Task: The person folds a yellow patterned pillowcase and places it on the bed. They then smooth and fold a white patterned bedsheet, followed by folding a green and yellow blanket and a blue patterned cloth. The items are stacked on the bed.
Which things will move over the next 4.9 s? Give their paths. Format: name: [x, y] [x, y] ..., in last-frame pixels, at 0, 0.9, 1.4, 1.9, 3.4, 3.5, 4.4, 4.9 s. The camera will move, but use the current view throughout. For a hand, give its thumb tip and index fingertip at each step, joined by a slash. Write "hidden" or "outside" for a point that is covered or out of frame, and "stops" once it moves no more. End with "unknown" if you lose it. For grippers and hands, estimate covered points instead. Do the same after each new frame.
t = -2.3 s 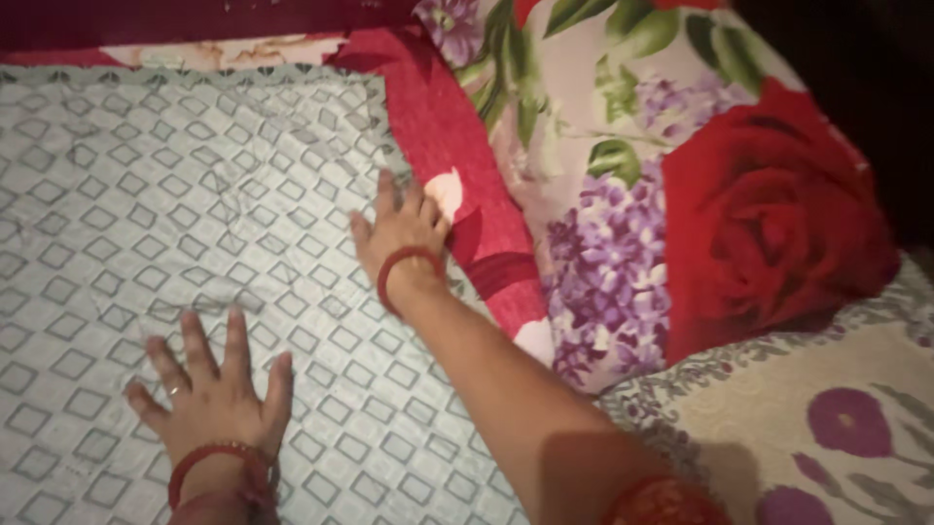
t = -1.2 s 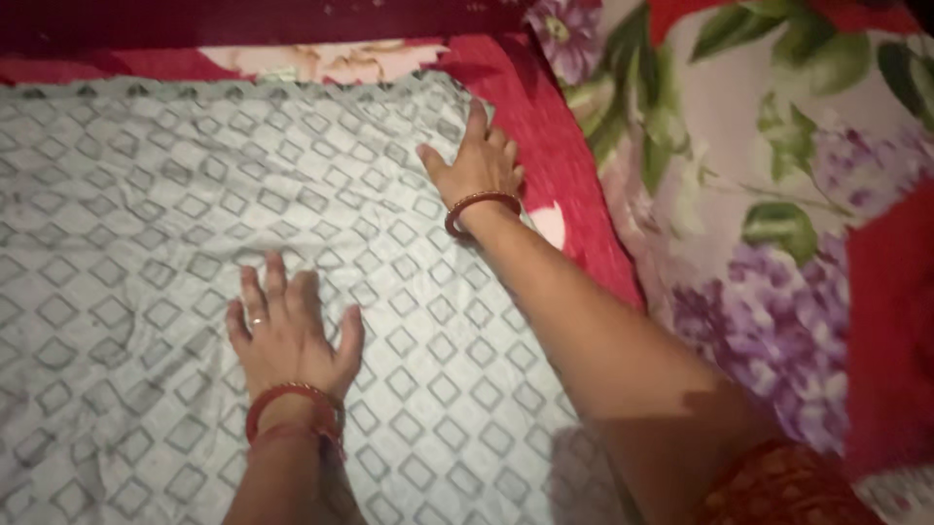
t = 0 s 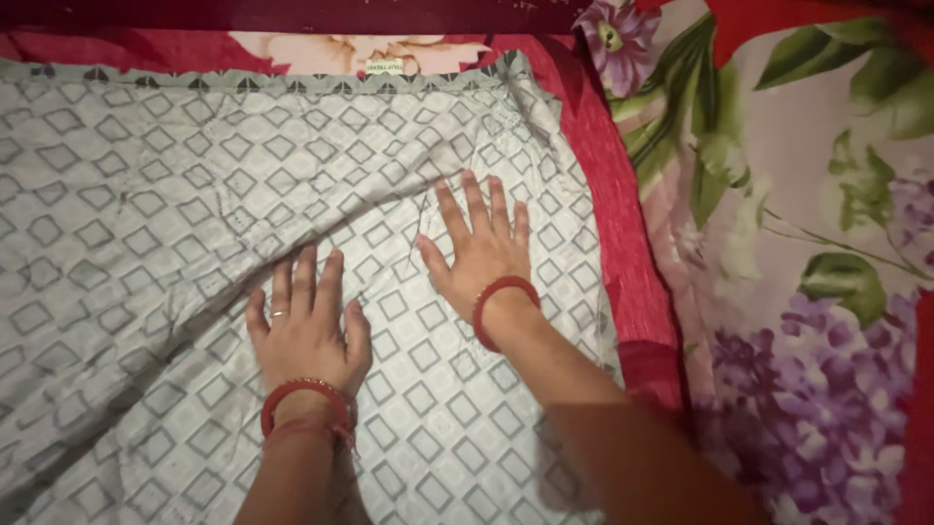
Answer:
white diamond-patterned bedsheet: [277, 321] [205, 391] [219, 378] [216, 404] [335, 381] [340, 380] [205, 440] outside
left hand: [351, 308]/[333, 254] outside [1, 317]/outside [284, 365]/[241, 298] [285, 316]/[249, 263] [286, 316]/[250, 264] [262, 408]/[198, 357] outside
right hand: [422, 240]/[446, 181] [401, 330]/[396, 271] [413, 304]/[405, 248] [421, 312]/[416, 256] [336, 244]/[330, 185] [354, 235]/[349, 178] [316, 464]/[307, 379] [535, 320]/[574, 258]

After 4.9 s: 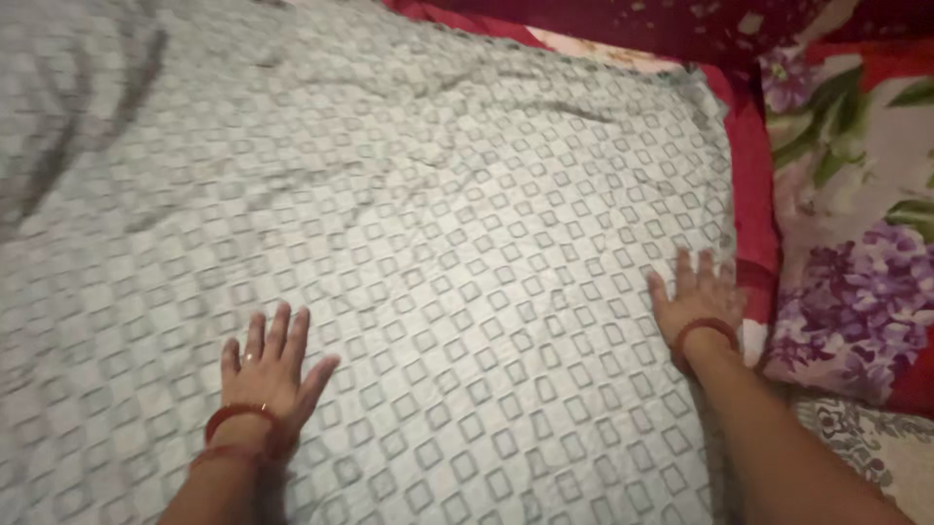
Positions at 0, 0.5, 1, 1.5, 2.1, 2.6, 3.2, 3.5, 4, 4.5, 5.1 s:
white diamond-patterned bedsheet: [336, 292] [226, 309] [166, 322] [69, 321] [80, 341] [93, 354] [130, 490] outside outside outside outside
left hand: [336, 361]/[303, 310] [173, 420]/[136, 366] [86, 354]/[35, 312] outside [22, 429]/outside [153, 491]/[95, 427] outside/[240, 495] outside outside outside outside
right hand: [651, 277]/[686, 248] [275, 396]/[285, 332] [310, 364]/[303, 309] [311, 365]/[292, 312] [317, 362]/[298, 309] [340, 365]/[321, 314] outside outside outside outside outside

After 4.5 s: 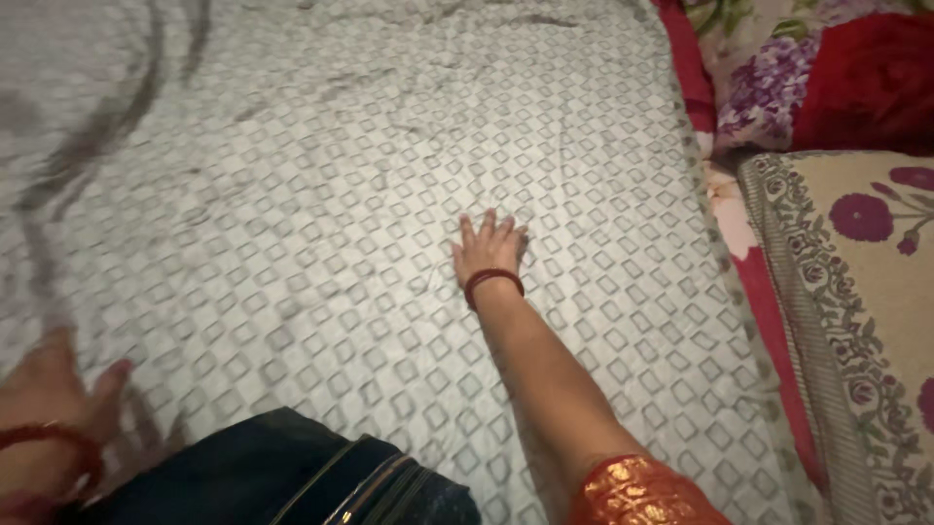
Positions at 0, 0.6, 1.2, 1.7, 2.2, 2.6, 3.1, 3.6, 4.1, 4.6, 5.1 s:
white diamond-patterned bedsheet: [336, 219] [272, 255] [247, 282] [203, 315] [189, 302] [122, 320] [145, 320] [168, 366] [104, 455] [131, 504] [104, 494]
left hand: [117, 374]/[49, 342] outside outside outside outside outside outside outside outside outside outside
right hand: [455, 250]/[468, 217] [216, 391]/[217, 327] [195, 384]/[200, 326] [176, 397]/[179, 336] [201, 354]/[210, 300] [202, 430]/[196, 370] [319, 329]/[343, 280] [92, 502]/[83, 437] outside outside outside

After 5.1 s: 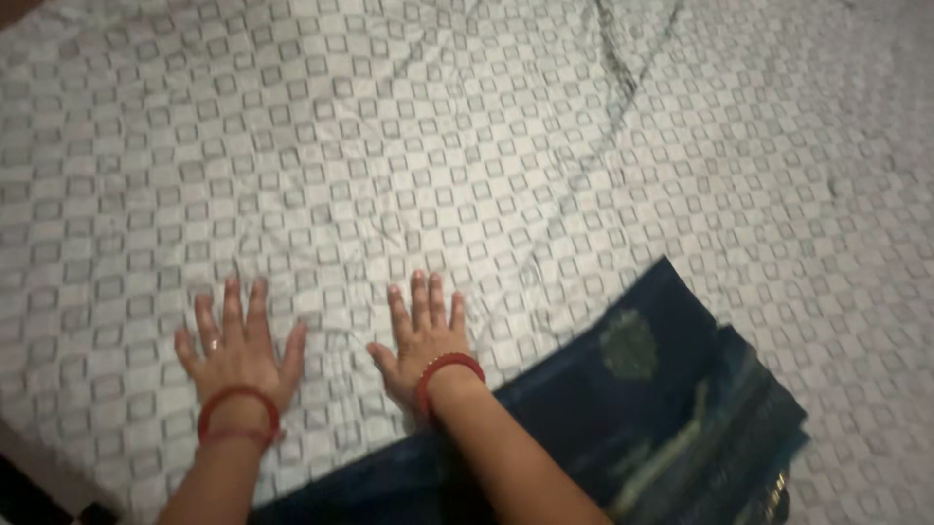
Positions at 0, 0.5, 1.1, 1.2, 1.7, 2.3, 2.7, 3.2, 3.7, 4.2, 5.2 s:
white diamond-patterned bedsheet: [525, 190] [642, 168] [642, 168] [642, 168] [642, 168] [522, 114] [450, 52] [466, 82] [438, 70] [551, 50] [585, 33]
left hand: [300, 330]/[256, 284] [199, 406]/[162, 345] outside outside outside [201, 183]/[197, 119] [94, 41]/[71, 11] [186, 78]/[177, 96] outside [260, 76]/[267, 73] outside/[340, 13]
right hand: [370, 348]/[396, 285] outside/[325, 495] [162, 464]/[273, 396] [161, 424]/[269, 366] [249, 278]/[296, 223] [291, 188]/[341, 147] [185, 87]/[235, 52] [207, 108]/[230, 60] [207, 110]/[230, 65] outside/[322, 20] outside

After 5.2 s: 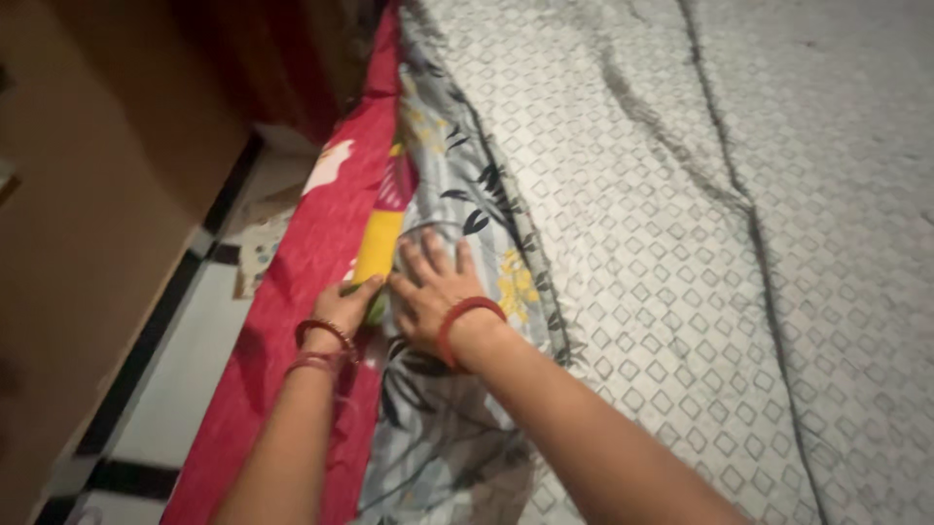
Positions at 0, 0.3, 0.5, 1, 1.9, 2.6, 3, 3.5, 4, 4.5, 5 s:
white diamond-patterned bedsheet: [700, 255] [702, 272] [696, 283] [701, 264] [698, 175] stops
green and yellow floral blanket: [379, 248] [355, 254] [346, 247] [226, 210] outside hidden outside hidden hidden hidden outside
left hand: [378, 276]/[361, 284] [373, 286]/[356, 282] [357, 272]/[345, 270] [134, 193]/[92, 166] unknown
right hand: [401, 317]/[394, 272] [383, 336]/[378, 283] [378, 344]/[389, 288] [357, 340]/[347, 293] outside unknown

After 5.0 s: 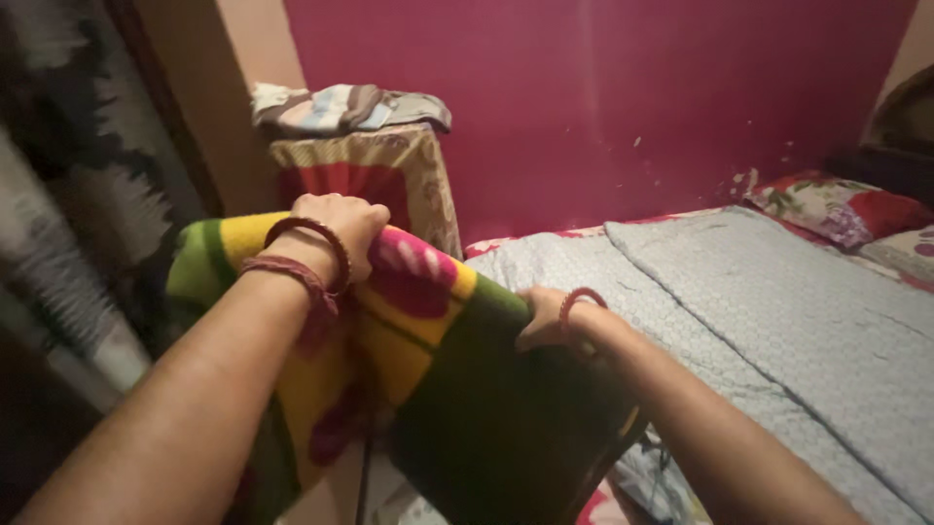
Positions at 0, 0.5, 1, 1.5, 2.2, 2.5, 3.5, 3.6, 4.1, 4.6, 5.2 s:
white diamond-patterned bedsheet: [737, 357] [737, 357] [737, 357] [737, 357] [737, 357] [737, 357] [737, 357] [737, 357] [737, 357] [737, 357] [577, 278]
green and yellow floral blanket: [401, 365] [419, 261] [440, 198] [444, 145] [357, 115] [342, 151] [339, 107] [341, 108] [360, 115] hidden hidden
left hand: [354, 262]/[367, 240] [365, 202]/[373, 184] [375, 156]/[390, 147] [379, 115]/[391, 109] [279, 83]/[273, 73] [259, 131]/[244, 111] [304, 140]/[298, 132] [312, 157]/[307, 144] [418, 194]/[420, 190] [448, 283]/[449, 280] [436, 309]/[437, 304]
right hand: [519, 350]/[510, 324] [520, 212]/[518, 208] [506, 127]/[509, 111] [499, 65]/[498, 37] [319, 33]/[330, 8] [314, 94]/[325, 80] [355, 135]/[361, 114] [369, 150]/[372, 124] [445, 177]/[448, 171] [472, 290]/[474, 287] [457, 320]/[447, 300]

